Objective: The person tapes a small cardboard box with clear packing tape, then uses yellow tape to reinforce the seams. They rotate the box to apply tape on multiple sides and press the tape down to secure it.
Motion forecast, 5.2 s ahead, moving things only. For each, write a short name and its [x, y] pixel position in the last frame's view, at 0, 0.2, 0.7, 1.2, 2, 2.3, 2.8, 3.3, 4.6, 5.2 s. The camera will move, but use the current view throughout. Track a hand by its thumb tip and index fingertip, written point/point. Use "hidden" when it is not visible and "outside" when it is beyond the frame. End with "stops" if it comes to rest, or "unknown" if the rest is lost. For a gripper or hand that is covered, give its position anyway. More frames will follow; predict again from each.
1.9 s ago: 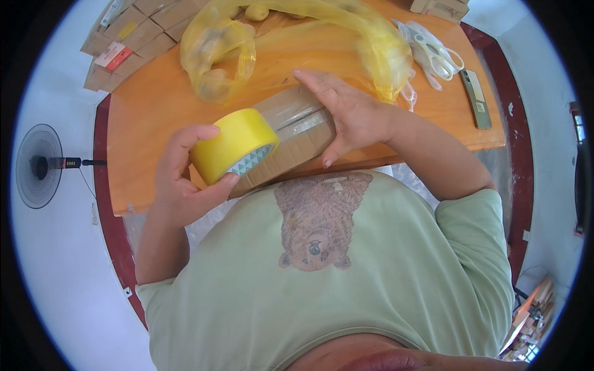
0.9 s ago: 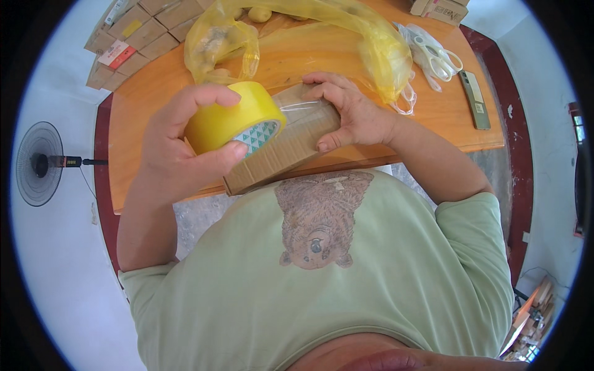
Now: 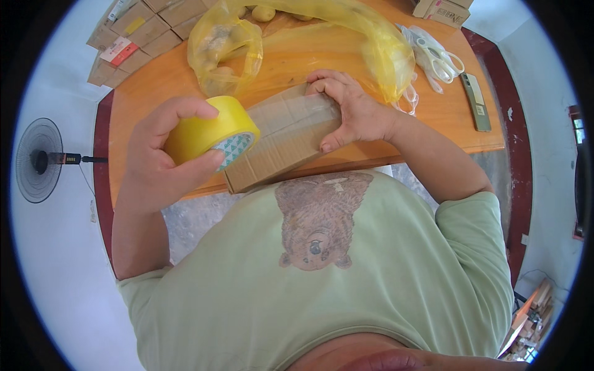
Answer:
yellow packing tape roll: [213, 135] [194, 141] [191, 138] [190, 128] [244, 131] [261, 121] [260, 119] [261, 127] [252, 138] [252, 137]
left hand: [212, 158]/[208, 118] [197, 160]/[190, 124] [192, 159]/[183, 118] [182, 156]/[170, 105] [243, 158]/[235, 109] [252, 145]/[251, 94] [248, 145]/[247, 95] [256, 151]/[254, 102] [238, 161]/[241, 115] [239, 162]/[241, 117]
right hand: [324, 147]/[312, 96] [325, 148]/[316, 92] [330, 148]/[312, 88] [309, 114]/[312, 96] [355, 82]/[358, 90] [356, 91]/[358, 100] [346, 100]/[348, 104] [331, 108]/[336, 110] [341, 104]/[332, 99] [336, 113]/[328, 108]

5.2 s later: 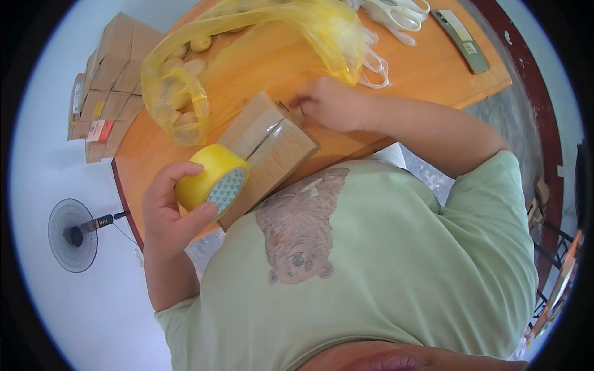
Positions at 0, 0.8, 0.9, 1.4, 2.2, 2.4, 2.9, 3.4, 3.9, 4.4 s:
yellow packing tape roll: [213, 182] [214, 177] [214, 174] [220, 161] [191, 217] [196, 212] [199, 209] [197, 216] [210, 209] [215, 204]
left hand: [210, 207]/[196, 170] [222, 198]/[205, 164] [223, 200]/[199, 158] [227, 186]/[190, 150] [197, 233]/[177, 202] [200, 229]/[171, 203] [202, 226]/[170, 203] [200, 228]/[182, 206] [213, 218]/[196, 200] [216, 215]/[199, 197]
right hand: [299, 113]/[292, 109] [307, 162]/[251, 92] [306, 165]/[251, 94] [305, 160]/[254, 94] [306, 157]/[257, 95] [308, 157]/[257, 95] [311, 154]/[259, 91] [315, 149]/[262, 89] stops

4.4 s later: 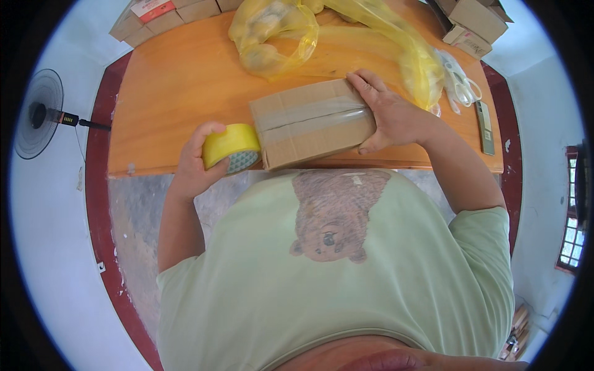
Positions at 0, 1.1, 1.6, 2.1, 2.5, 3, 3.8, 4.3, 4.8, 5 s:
yellow packing tape roll: [232, 148] [231, 148] [242, 91] [256, 59] [253, 86] [248, 91] [339, 116] [345, 114] stops
small brown cardboard box: [313, 122] [314, 120] [315, 95] [345, 81] [340, 82] [345, 79] [403, 82] stops
left hand: [224, 160]/[221, 131] [226, 161]/[218, 127] [228, 126]/[197, 51] [242, 79]/outside [240, 106]/[266, 29] [235, 108]/[249, 41] [329, 122]/[345, 93] [344, 114]/[353, 88] stops
right hand: [366, 149]/[353, 75] [306, 158]/[269, 101] [340, 143]/[323, 48] [370, 140]/[361, 39] [376, 139]/[360, 40] [380, 136]/[367, 39] [423, 130]/[419, 48] [423, 132]/[406, 66] [489, 69]/[487, 56] [470, 85]/[469, 78]

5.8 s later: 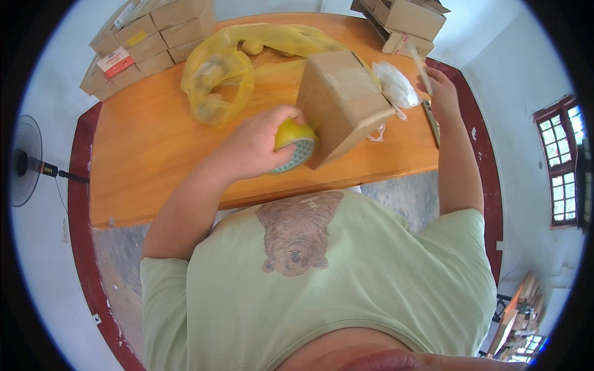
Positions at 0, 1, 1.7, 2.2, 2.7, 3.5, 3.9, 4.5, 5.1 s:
yellow packing tape roll: [294, 146] [295, 138] [305, 143] [307, 144] [305, 146] [277, 168] [267, 173] [277, 160] [275, 158]
small brown cardboard box: [342, 105] [349, 102] [357, 104] [360, 105] [359, 106] [346, 104] stops
white scissors: [421, 70] [377, 179] [359, 164] [358, 158] [354, 158] [433, 94] [402, 76] [403, 76] [402, 94]
left hand: [292, 147]/[296, 121] [315, 123]/[321, 117] [329, 127]/[335, 123] [333, 128]/[340, 123] [331, 131]/[338, 127] [300, 150]/[301, 152] [285, 153]/[286, 153] [287, 137]/[291, 136] [278, 147]/[281, 140]
right hand: [422, 78]/[421, 71] [389, 211]/[390, 206] [362, 189]/[373, 195] [360, 181]/[375, 190] [356, 187]/[371, 196] [428, 102]/[435, 112] [404, 84]/[413, 90] [414, 88]/[416, 85] [337, 209]/[326, 207]

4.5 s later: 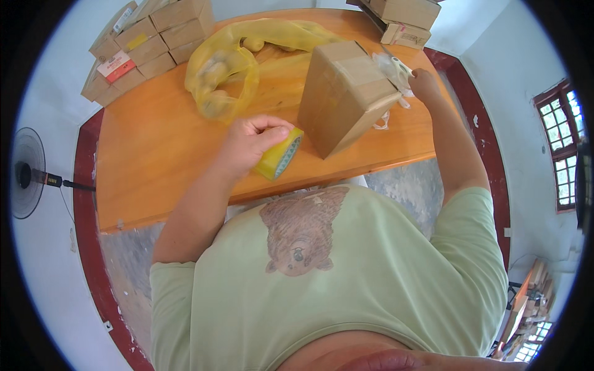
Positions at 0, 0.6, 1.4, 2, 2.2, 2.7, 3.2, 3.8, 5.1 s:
yellow packing tape roll: [278, 153] [276, 152] [270, 159] [269, 158] [268, 156] [262, 160] [270, 166] stops
white scissors: [400, 65] [399, 79] stops
left hand: [286, 130]/[291, 129] [278, 141]/[281, 134] [269, 155]/[274, 141] [262, 153]/[264, 139] [257, 149]/[258, 143] [258, 153]/[250, 138] [256, 160]/[252, 148] [259, 160]/[257, 152] [260, 160]/[254, 155]
right hand: [412, 77]/[414, 73] [339, 197]/[328, 195] [274, 153]/[274, 140] [274, 150]/[278, 150] [275, 146]/[278, 149] [274, 148]/[277, 152] stops

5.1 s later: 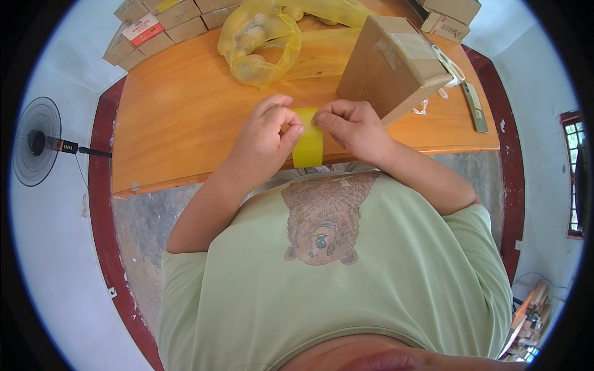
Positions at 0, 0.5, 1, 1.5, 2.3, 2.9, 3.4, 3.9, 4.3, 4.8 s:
yellow packing tape roll: [307, 137] [307, 138] [306, 140] [310, 141] [309, 143] [309, 142] [302, 136] [303, 134] [306, 128] [388, 146]
left hand: [299, 129]/[293, 123] [302, 129]/[296, 124] [303, 129]/[298, 124] [299, 127]/[291, 122] [299, 123]/[294, 125] [298, 126]/[292, 128] [293, 123]/[287, 122] [295, 121]/[288, 113] [295, 127]/[286, 110] [301, 164]/[305, 162]
right hand: [317, 118]/[316, 125] [325, 110]/[324, 115] [320, 134]/[322, 124] [323, 128]/[326, 126] [318, 122]/[323, 124] [315, 126]/[325, 127] [314, 120]/[320, 130] [307, 139]/[312, 140] [314, 144]/[315, 138] [405, 191]/[399, 161]

